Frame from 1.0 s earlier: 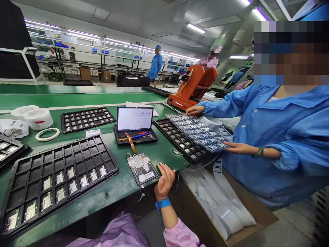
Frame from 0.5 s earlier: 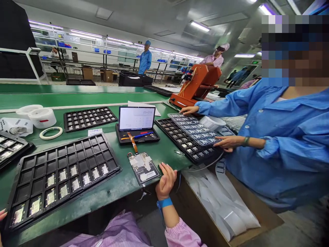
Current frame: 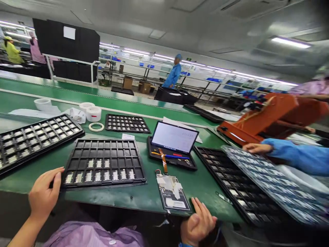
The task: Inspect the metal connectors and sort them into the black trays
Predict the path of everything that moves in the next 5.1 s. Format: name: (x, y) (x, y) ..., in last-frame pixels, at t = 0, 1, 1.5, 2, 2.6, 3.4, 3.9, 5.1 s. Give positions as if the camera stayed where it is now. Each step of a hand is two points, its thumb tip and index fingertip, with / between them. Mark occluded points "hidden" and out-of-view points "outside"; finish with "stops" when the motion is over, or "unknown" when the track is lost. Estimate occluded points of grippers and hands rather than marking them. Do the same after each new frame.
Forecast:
partly filled black tray: (104, 162) (104, 162) (104, 162) (104, 162) (104, 162) (108, 162) (85, 152) (40, 140)
left hand: (59, 175)/(62, 171) (109, 129)/(106, 126) (104, 129)/(101, 126) unknown
right hand: (197, 218)/(192, 198) (156, 189)/(155, 181) unknown

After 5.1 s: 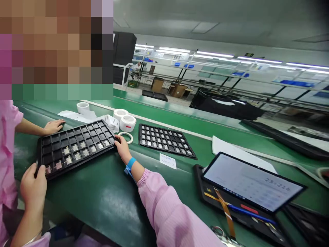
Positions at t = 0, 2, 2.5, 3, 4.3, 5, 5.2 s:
mostly full black tray: (166, 140) (163, 139) (162, 137) (164, 130) (140, 214) (139, 209) (139, 209)
left hand: (43, 166)/(38, 161) (147, 135)/(143, 133) (144, 129)/(143, 130) (141, 122)/(140, 122) (86, 218)/(83, 198) (87, 231)/(97, 219) (89, 233)/(97, 220)
right hand: (113, 137)/(114, 134) (187, 146)/(192, 148) (189, 145)/(193, 147) unknown

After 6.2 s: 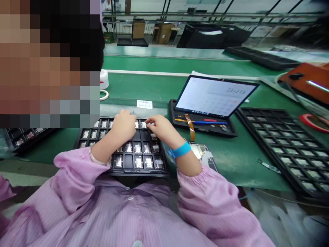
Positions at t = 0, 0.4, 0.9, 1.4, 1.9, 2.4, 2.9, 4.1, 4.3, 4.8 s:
small metal connector: hidden (136, 125) (137, 126) (146, 127) (144, 135) (140, 135) (135, 129) (134, 132) stops
small metal connector: (144, 125) (144, 125) (144, 126) (148, 127) (157, 131) (151, 135) (143, 132) stops
left hand: (133, 125)/(135, 125) (138, 125)/(134, 122) (137, 124)/(137, 123) (142, 125)/(145, 117) (141, 131)/(143, 119) (140, 130)/(137, 115) (136, 125)/(131, 117) (135, 127)/(131, 118) (136, 126)/(130, 119) (144, 127)/(140, 123)
right hand: (150, 125)/(146, 125) (143, 124)/(143, 124) (147, 125)/(145, 121) (147, 125)/(148, 123) (157, 128)/(159, 126) (153, 133)/(156, 138) (145, 131)/(152, 139) stops

